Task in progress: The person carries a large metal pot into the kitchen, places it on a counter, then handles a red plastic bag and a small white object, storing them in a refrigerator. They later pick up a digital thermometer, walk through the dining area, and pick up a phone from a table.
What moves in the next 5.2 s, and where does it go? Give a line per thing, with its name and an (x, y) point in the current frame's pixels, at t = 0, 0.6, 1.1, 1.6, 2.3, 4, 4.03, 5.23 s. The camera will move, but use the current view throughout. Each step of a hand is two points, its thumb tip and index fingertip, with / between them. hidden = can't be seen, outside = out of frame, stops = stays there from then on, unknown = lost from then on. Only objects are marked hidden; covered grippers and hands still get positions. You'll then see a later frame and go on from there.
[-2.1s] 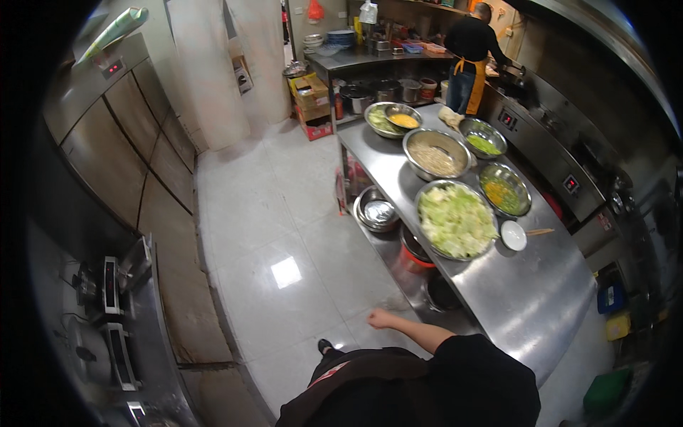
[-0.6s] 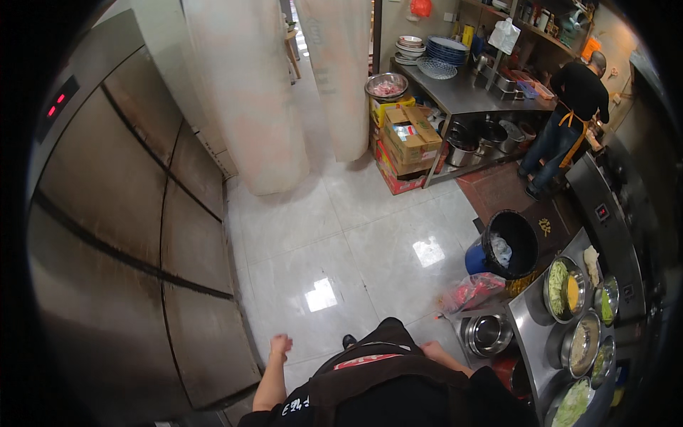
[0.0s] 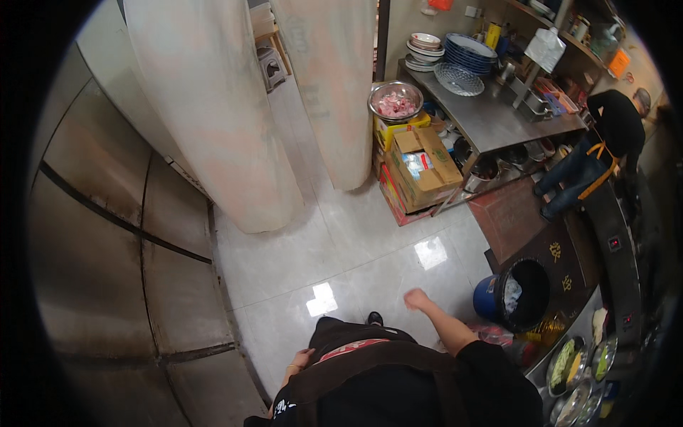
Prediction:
left hand: (315, 351)/(313, 349) (259, 147)/(264, 137) (283, 23)/(290, 16) (265, 47)/(268, 47) (253, 86)/(255, 90) (288, 64)/(289, 66) (289, 63)/(290, 65) (310, 38)/(310, 40)
right hand: (404, 300)/(405, 306) (371, 267)/(370, 271) (339, 177)/(340, 183) (316, 93)/(316, 94) (348, 130)/(348, 128) (346, 35)/(346, 37) (345, 34)/(345, 37) (366, 21)/(365, 23)

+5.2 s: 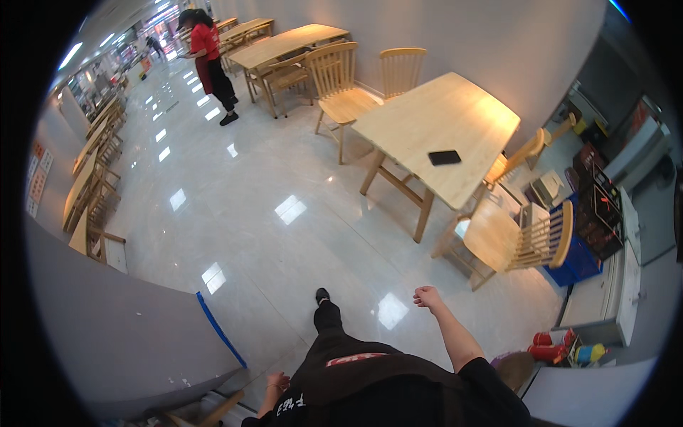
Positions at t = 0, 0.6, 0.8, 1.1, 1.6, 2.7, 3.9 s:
black smartphone: (444, 157) (444, 157) (444, 157) (448, 170) (454, 177) (441, 143) (441, 143)
wooden spindle-back chair: (344, 99) (344, 99) (344, 99) (344, 99) (344, 99) (341, 94) (378, 109)
left hand: (283, 371)/(286, 373) (277, 233)/(279, 235) (287, 240)/(289, 244) (289, 272)/(289, 273) (283, 207)/(285, 211) (300, 76)/(298, 79) (362, 94)/(363, 94)
right hand: (415, 292)/(413, 294) (444, 226)/(444, 232) (452, 204)/(452, 213) (452, 185)/(459, 198) (454, 194)/(458, 202) (378, 118)/(379, 124) (333, 124)/(333, 130)

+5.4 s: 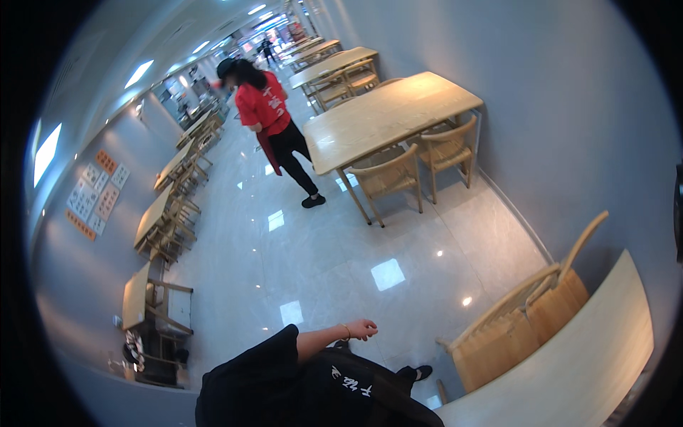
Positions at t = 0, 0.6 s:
left hand: (377, 331)/(375, 330) (324, 298)/(336, 296)
right hand: (517, 420)/(525, 424) (337, 329)/(341, 319)

